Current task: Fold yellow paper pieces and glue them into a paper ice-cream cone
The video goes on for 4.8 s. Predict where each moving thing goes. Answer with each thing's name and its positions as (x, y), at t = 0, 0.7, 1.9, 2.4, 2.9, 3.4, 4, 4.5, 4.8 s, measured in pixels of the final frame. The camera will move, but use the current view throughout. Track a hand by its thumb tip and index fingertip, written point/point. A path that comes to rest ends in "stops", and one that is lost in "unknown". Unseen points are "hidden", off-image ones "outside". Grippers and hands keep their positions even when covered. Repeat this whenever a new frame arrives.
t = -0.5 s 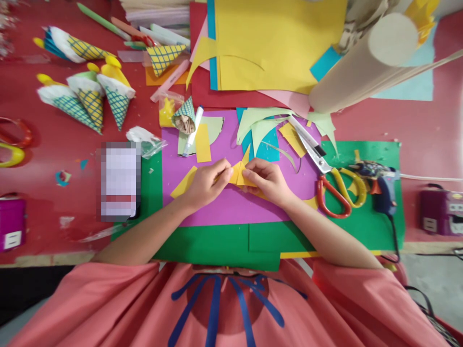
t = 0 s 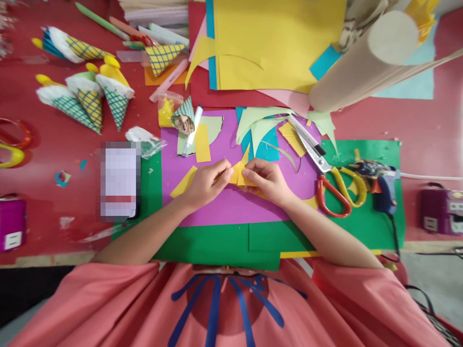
right hand: (242, 171)/(246, 177) (243, 169)/(246, 177) (242, 171)/(247, 177) (242, 170)/(247, 177) (243, 170)/(246, 176) (243, 170)/(247, 177) (250, 164)/(246, 174) (243, 172)/(243, 179) (243, 174)/(241, 178)

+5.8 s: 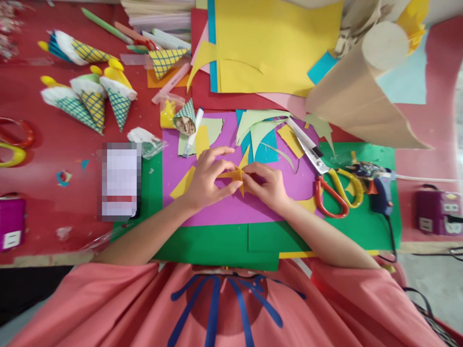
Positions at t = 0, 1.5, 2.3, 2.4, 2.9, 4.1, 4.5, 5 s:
left hand: (240, 180)/(234, 172) (228, 174)/(229, 170) (230, 170)/(231, 170) (231, 170)/(232, 170) (236, 176)/(236, 178) stops
right hand: (242, 174)/(240, 177) (255, 167)/(247, 155) (239, 185)/(244, 166) (237, 185)/(242, 167) (242, 179)/(241, 176) (241, 180)/(240, 180) (243, 177)/(242, 178) (243, 175)/(241, 178)

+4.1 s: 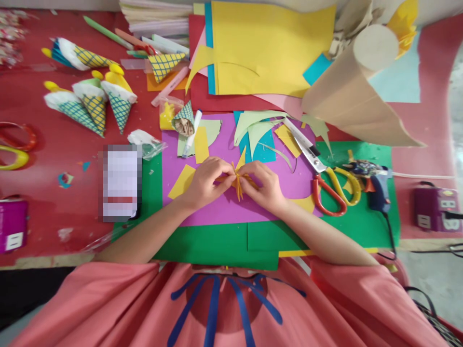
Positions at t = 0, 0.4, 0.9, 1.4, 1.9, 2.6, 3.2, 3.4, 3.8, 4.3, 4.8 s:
left hand: (236, 176)/(232, 178) (236, 176)/(234, 177) (236, 174)/(233, 175) (238, 176)/(231, 178) (238, 180)/(225, 185) (235, 180)/(228, 179) (236, 180)/(223, 182) (235, 182)/(224, 183) (232, 182)/(225, 185) (235, 181)/(231, 183) (235, 183)/(232, 188)
right hand: (239, 179)/(238, 179) (241, 177)/(240, 177) (241, 174)/(239, 177) (237, 175)/(241, 182) (237, 177)/(241, 185) (237, 179)/(238, 177) (237, 181)/(246, 183) (239, 179)/(249, 185) (239, 180)/(238, 180) (239, 184)/(239, 183) (239, 186)/(237, 186)

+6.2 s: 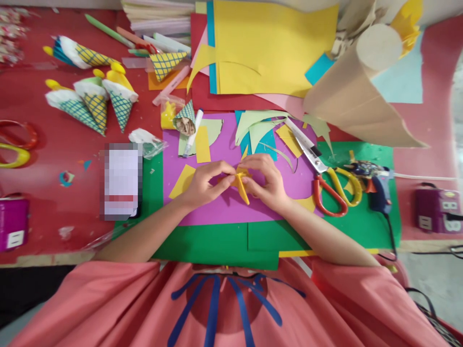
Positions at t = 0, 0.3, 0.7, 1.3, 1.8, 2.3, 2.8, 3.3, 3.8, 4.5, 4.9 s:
folded yellow paper piece: (240, 184) (235, 186) (237, 178) (235, 181) (235, 187) (234, 188) (232, 171) (237, 173) (239, 177) (238, 180) (236, 183)
left hand: (235, 176)/(235, 178) (236, 177)/(235, 180) (239, 183)/(242, 166) (230, 171)/(239, 171) (238, 181)/(239, 180) (236, 177)/(236, 177) (227, 164)/(229, 159) (233, 174)/(234, 169) (236, 178)/(236, 176) (238, 178)/(235, 179) (244, 190)/(240, 177)
right hand: (242, 179)/(241, 170) (239, 179)/(242, 180) (243, 170)/(246, 172) (239, 177)/(242, 181) (239, 181)/(246, 189) (243, 174)/(246, 187) (245, 169)/(244, 173) (241, 177)/(241, 172) (245, 179)/(241, 176) (243, 181)/(239, 178) (245, 177)/(244, 179)

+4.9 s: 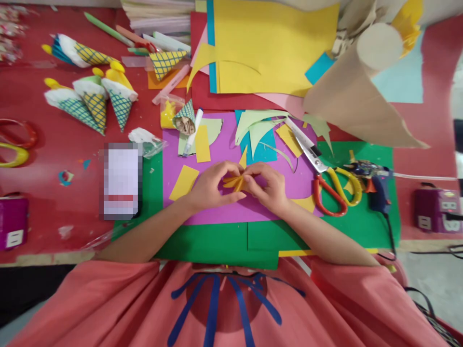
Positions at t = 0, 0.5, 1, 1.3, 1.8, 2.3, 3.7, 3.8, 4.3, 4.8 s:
folded yellow paper piece: (236, 182) (236, 176) (237, 171) (236, 169) (239, 174) (237, 169) (229, 171) (229, 171) (231, 171) (239, 168)
left hand: (243, 190)/(239, 176) (235, 174)/(235, 170) (241, 180)/(232, 173) (236, 176)/(235, 174) (239, 183)/(243, 178) (239, 181)/(239, 181) (229, 164)/(230, 167) (228, 163)/(229, 167) (229, 162)/(227, 160) (233, 169)/(232, 166)
right hand: (245, 176)/(243, 178) (243, 173)/(243, 170) (249, 166)/(247, 166) (249, 167)/(247, 164) (247, 166)/(249, 163) (245, 168)/(245, 160) (235, 181)/(236, 175) (235, 179)/(237, 175) (238, 175)/(241, 169) (241, 170)/(242, 162)

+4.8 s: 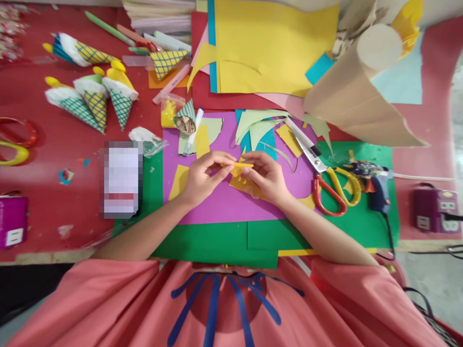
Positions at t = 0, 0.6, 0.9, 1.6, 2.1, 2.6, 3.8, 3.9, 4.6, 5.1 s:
folded yellow paper piece: (239, 168) (241, 170) (245, 168) (245, 169) (248, 167) (249, 165) (243, 174) (243, 174) (235, 162) (235, 164)
white pen: (194, 131) (194, 131) (194, 131) (194, 131) (195, 131) (233, 139) (252, 164) (253, 164) (244, 151) (245, 157)
left hand: (233, 168)/(232, 165) (235, 171)/(236, 166) (235, 170)/(235, 169) (232, 171)/(232, 173) (198, 145)/(197, 146) (217, 159)/(219, 152) (234, 171)/(240, 163) (233, 172)/(242, 164) (228, 157)/(227, 154) (229, 161)/(228, 158)
right hand: (242, 169)/(243, 162) (248, 166)/(246, 171) (243, 168)/(240, 167) (244, 168)/(241, 170) (250, 161)/(253, 167) (251, 161)/(254, 165) (243, 167)/(242, 166) (243, 167)/(242, 167) (251, 169)/(246, 165) (249, 169)/(242, 167)

